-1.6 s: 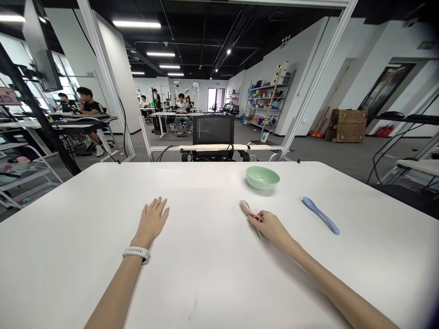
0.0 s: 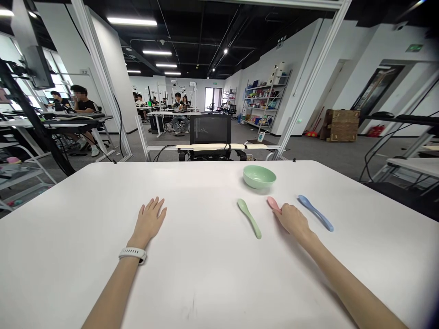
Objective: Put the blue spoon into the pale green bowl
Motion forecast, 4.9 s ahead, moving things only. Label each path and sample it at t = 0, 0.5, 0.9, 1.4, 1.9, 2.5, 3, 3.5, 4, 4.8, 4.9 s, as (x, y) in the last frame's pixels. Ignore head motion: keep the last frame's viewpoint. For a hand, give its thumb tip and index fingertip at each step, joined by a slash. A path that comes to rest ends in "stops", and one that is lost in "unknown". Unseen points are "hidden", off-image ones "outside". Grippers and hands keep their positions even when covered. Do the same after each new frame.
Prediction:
right hand: (274, 205)/(280, 215) (272, 201)/(279, 213) (249, 214)/(242, 208) (245, 220)/(239, 215) (245, 220)/(238, 213) (246, 220)/(238, 214) (246, 219)/(239, 213) (246, 219)/(239, 213) (253, 210)/(246, 200) (283, 203)/(277, 198) (283, 203)/(276, 198)

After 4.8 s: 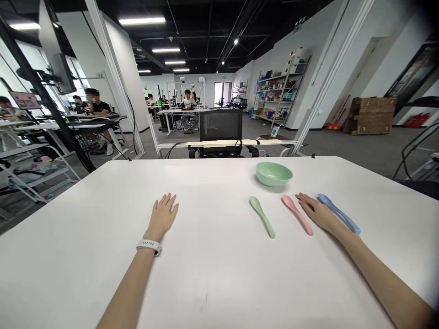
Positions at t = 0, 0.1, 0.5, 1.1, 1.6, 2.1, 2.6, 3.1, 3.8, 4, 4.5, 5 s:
blue spoon: (339, 212) (339, 212) (339, 212) (338, 209) (313, 180) (280, 175) (283, 176) (283, 176) (281, 176) (279, 176) (285, 165) (263, 208)
left hand: (176, 204)/(175, 196) (176, 204)/(175, 196) (176, 204)/(176, 196) (176, 204)/(175, 196) (176, 204)/(175, 196) (176, 204)/(176, 196) (176, 204)/(176, 196) (176, 204)/(176, 196) (176, 204)/(176, 196) (177, 204)/(176, 196) (176, 202)/(177, 193) (153, 198)/(154, 190)
right hand: (300, 201)/(292, 196) (300, 201)/(292, 196) (299, 201)/(291, 197) (331, 204)/(335, 206) (311, 181)/(308, 184) (281, 175)/(275, 174) (309, 177)/(302, 173) (308, 206)/(298, 204) (277, 171)/(278, 172) (274, 175)/(277, 176) (282, 165)/(277, 164) (252, 207)/(260, 208)

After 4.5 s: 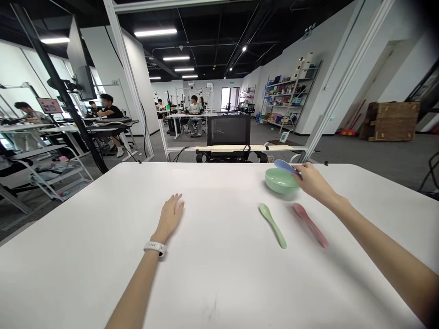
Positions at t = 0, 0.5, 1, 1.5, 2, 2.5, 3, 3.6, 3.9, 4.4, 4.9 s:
blue spoon: (295, 172) (272, 216) (271, 218) (271, 218) (273, 213) (173, 246) (169, 248) (167, 247) (167, 247) (245, 202) (279, 214)
left hand: (183, 205)/(184, 197) (162, 200)/(162, 192) (155, 204)/(153, 197) (148, 194)/(156, 193) (147, 201)/(151, 195) (152, 203)/(156, 197) (152, 203)/(155, 197) (152, 202)/(155, 197) (153, 200)/(156, 196) (177, 201)/(179, 203) (184, 211)/(181, 201)
right hand: (291, 172)/(286, 170) (260, 214)/(269, 216) (268, 218)/(268, 215) (266, 217)/(267, 215) (266, 211)/(267, 213) (149, 265)/(164, 252) (137, 265)/(151, 254) (137, 267)/(159, 254) (137, 269)/(156, 252) (237, 207)/(237, 201) (275, 214)/(280, 220)

